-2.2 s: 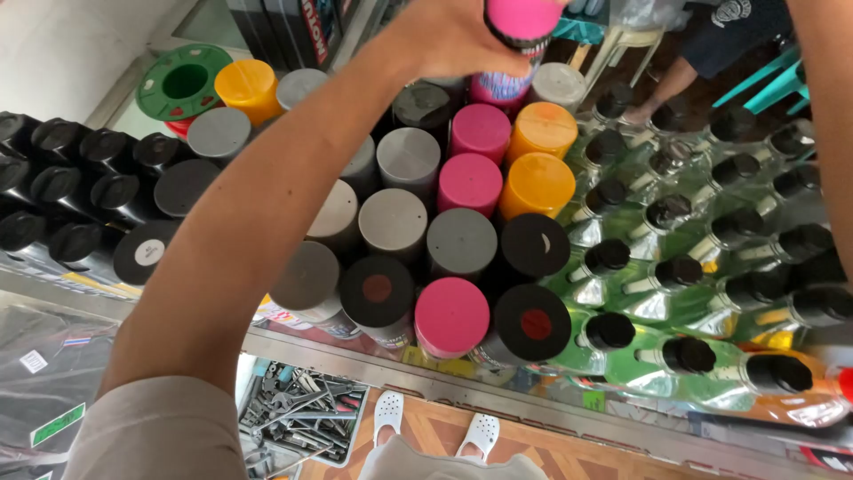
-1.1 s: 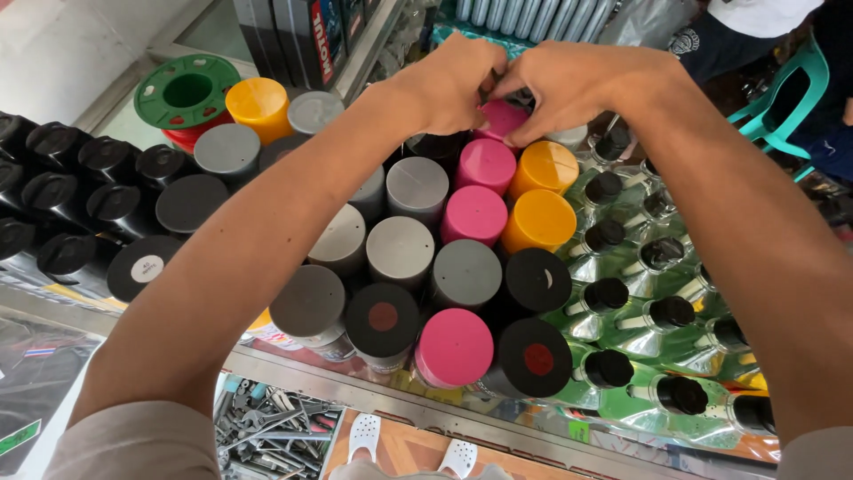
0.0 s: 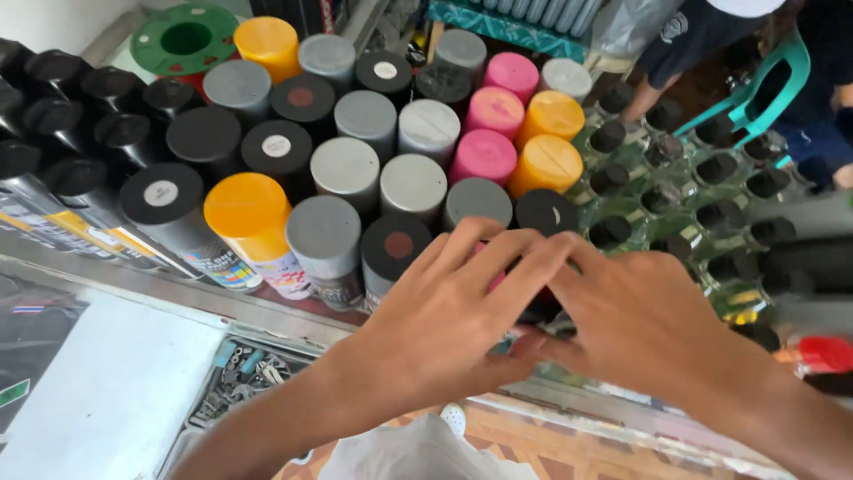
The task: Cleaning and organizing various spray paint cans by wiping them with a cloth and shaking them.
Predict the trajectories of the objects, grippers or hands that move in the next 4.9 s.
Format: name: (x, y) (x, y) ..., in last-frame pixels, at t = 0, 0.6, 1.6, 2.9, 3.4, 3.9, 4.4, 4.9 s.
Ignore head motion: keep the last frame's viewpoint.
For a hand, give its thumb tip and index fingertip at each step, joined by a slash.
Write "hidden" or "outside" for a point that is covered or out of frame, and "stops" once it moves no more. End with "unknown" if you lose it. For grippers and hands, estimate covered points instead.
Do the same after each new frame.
black spray can with red dot on cap: (538, 307) (552, 372) (492, 461) outside outside outside outside outside
dark wiping cloth: hidden hidden (563, 434) outside outside outside outside outside
left hand: (529, 335)/(568, 238) (524, 401)/(522, 312) (489, 478)/(486, 400) outside outside outside outside outside
right hand: (536, 340)/(551, 258) (550, 384)/(541, 313) (602, 447)/(598, 411) outside outside outside outside outside

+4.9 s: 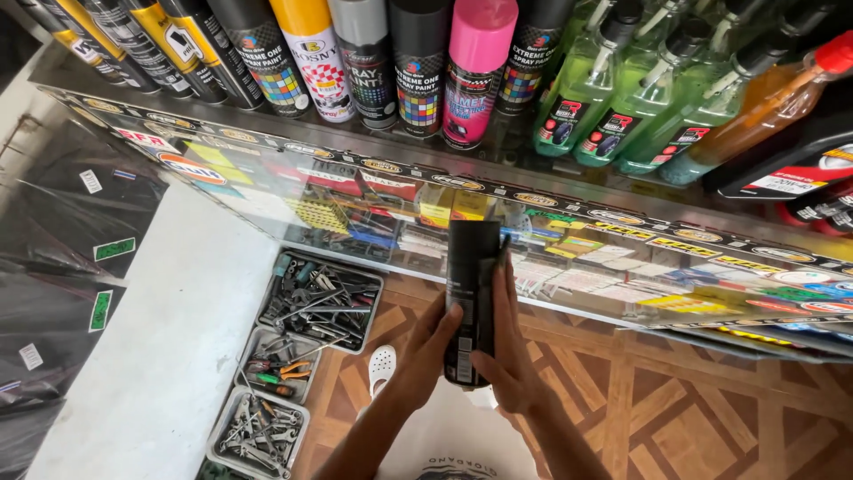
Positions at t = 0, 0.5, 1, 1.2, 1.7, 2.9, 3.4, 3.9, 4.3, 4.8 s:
black spray can with red dot on cap: (471, 303) (465, 311) (448, 302) (447, 301) (446, 292) (438, 300) (414, 288) (423, 276) (432, 285) (467, 355)
dark wiping cloth: (503, 256) (496, 274) (477, 280) (460, 293) (455, 305) (455, 366) (460, 356) (451, 383) (492, 367) (442, 286)
left hand: (455, 312)/(473, 290) (453, 316)/(467, 291) (433, 309)/(448, 279) (431, 305)/(452, 283) (423, 305)/(443, 278) (440, 310)/(450, 289) (428, 296)/(431, 281) (451, 294)/(437, 272) (461, 310)/(448, 276) (471, 371)/(485, 349)
right hand: (468, 359)/(488, 276) (458, 364)/(481, 285) (447, 377)/(465, 300) (431, 393)/(448, 311) (432, 376)/(440, 302) (438, 406)/(459, 323) (450, 405)/(448, 311) (499, 410)/(448, 342) (515, 367)/(495, 342) (510, 319)/(460, 278)

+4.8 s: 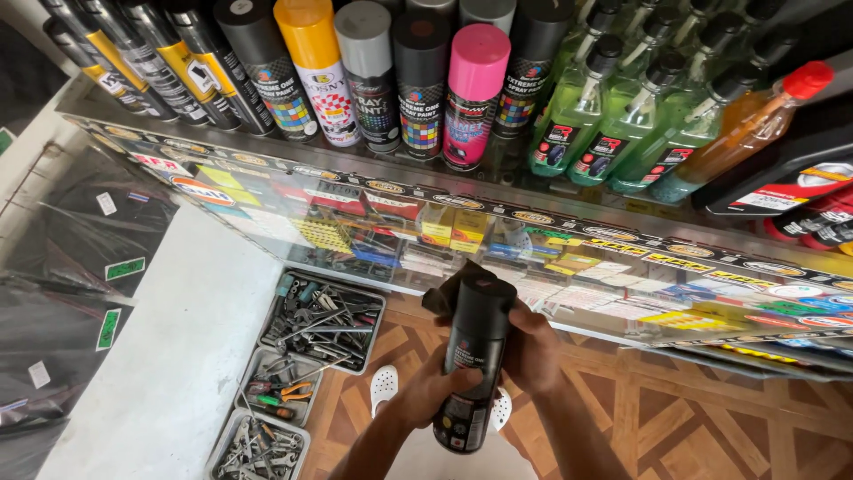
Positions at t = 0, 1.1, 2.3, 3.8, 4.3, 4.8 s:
black spray can with red dot on cap: (473, 363) (451, 359) (448, 301) (532, 212) (532, 173) (539, 96)
dark wiping cloth: (448, 293) (490, 333) (477, 341) (591, 178) (596, 155) hidden
left hand: (477, 377)/(490, 357) (457, 394)/(450, 342) (467, 319)/(458, 286) (543, 260)/(512, 196) (528, 220)/(528, 144) (534, 117)/(523, 17)
right hand: (513, 323)/(465, 287) (489, 363)/(481, 301) (466, 378)/(482, 333) (564, 218)/(553, 175) (574, 195)/(551, 148) (586, 94)/(559, 60)

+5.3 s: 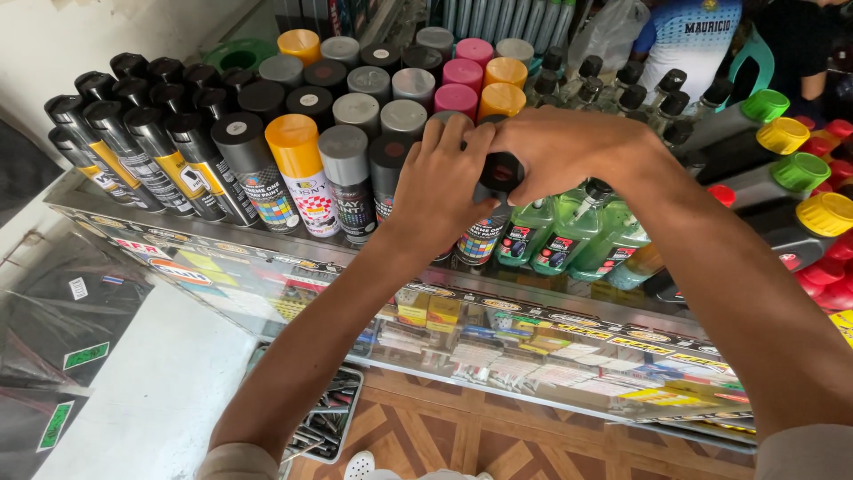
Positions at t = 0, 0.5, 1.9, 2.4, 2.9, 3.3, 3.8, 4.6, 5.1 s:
black spray can with white mark on cap: (490, 121) hidden (491, 127) (520, 55) (545, 153) (472, 396) (498, 419) (453, 403) (451, 409)
dark wiping cloth: hidden hidden hidden hidden (830, 44) (507, 466) (572, 391) (457, 431) (455, 446)
left hand: (486, 204)/(487, 134) (493, 204)/(495, 124) (500, 146)/(478, 108) (523, 115)/(515, 63) (569, 239)/(536, 128) (461, 405)/(459, 361) (477, 416)/(499, 391) (413, 408)/(443, 378) (434, 407)/(456, 382)
right hand: (515, 206)/(499, 172) (516, 198)/(499, 166) (508, 164)/(490, 130) (556, 63)/(519, 12) (673, 127)/(680, 10) (516, 438)/(509, 442) (607, 407)/(598, 376) outside/(432, 436) outside/(454, 413)

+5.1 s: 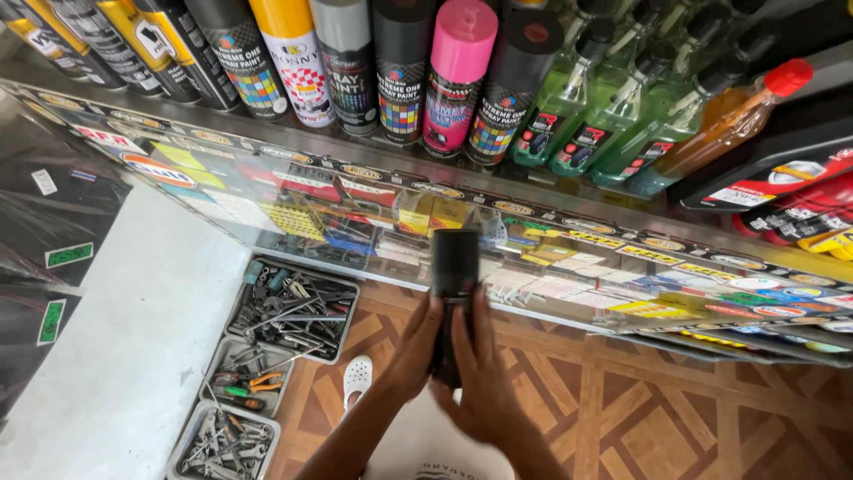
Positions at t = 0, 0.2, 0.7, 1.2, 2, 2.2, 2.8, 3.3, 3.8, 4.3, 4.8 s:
black spray can with white mark on cap: (453, 305) (445, 308) (436, 303) (434, 303) (474, 309) (470, 303) (448, 302) (442, 311) (467, 311) (475, 315) (451, 311)
dark wiping cloth: (456, 340) (454, 378) (445, 377) (441, 385) (496, 323) (488, 315) (449, 372) (463, 322) (481, 312) (501, 284) (476, 290)
left hand: (436, 304)/(457, 282) (440, 305)/(452, 280) (436, 308)/(438, 275) (422, 299)/(435, 274) (464, 313)/(479, 298) (453, 303)/(475, 291) (438, 309)/(451, 290) (436, 316)/(447, 286) (441, 307)/(472, 313) (459, 315)/(482, 301) (440, 309)/(458, 300)
right hand: (435, 376)/(457, 309) (437, 404)/(466, 329) (430, 404)/(460, 331) (423, 414)/(444, 337) (463, 382)/(491, 308) (450, 373)/(481, 290) (430, 419)/(447, 337) (429, 399)/(445, 318) (457, 374)/(482, 285) (463, 363)/(487, 284) (455, 367)/(467, 288)

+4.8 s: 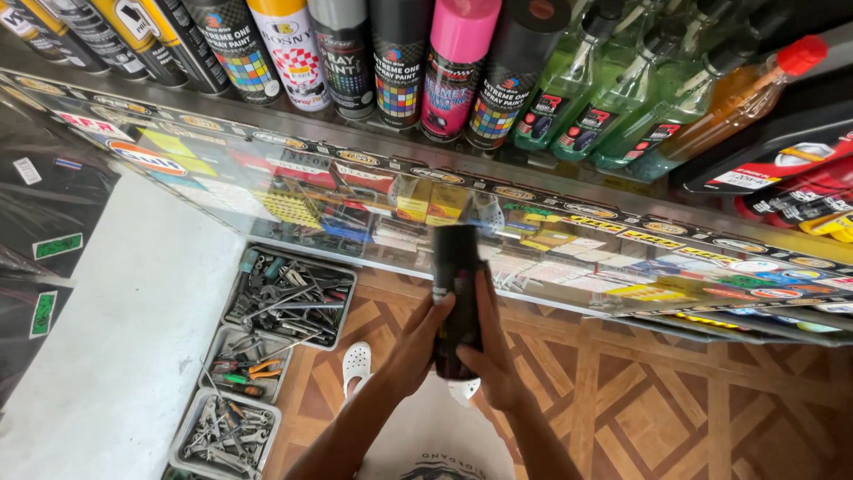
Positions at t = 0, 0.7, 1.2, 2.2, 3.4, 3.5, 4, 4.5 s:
black spray can with white mark on cap: (456, 301) (425, 286) (456, 333) (440, 324) (552, 251) (588, 206) outside outside
dark wiping cloth: (482, 280) (441, 371) (518, 289) (462, 280) (611, 252) (660, 201) outside outside
left hand: (446, 300)/(463, 290) (444, 300)/(428, 268) (463, 357)/(460, 312) (456, 340)/(445, 298) (556, 300)/(525, 225) (595, 261)/(555, 181) outside outside
right hand: (461, 357)/(473, 278) (500, 381)/(443, 345) (482, 337)/(489, 265) (452, 307)/(477, 263) (561, 280)/(558, 201) (600, 234)/(613, 128) outside outside

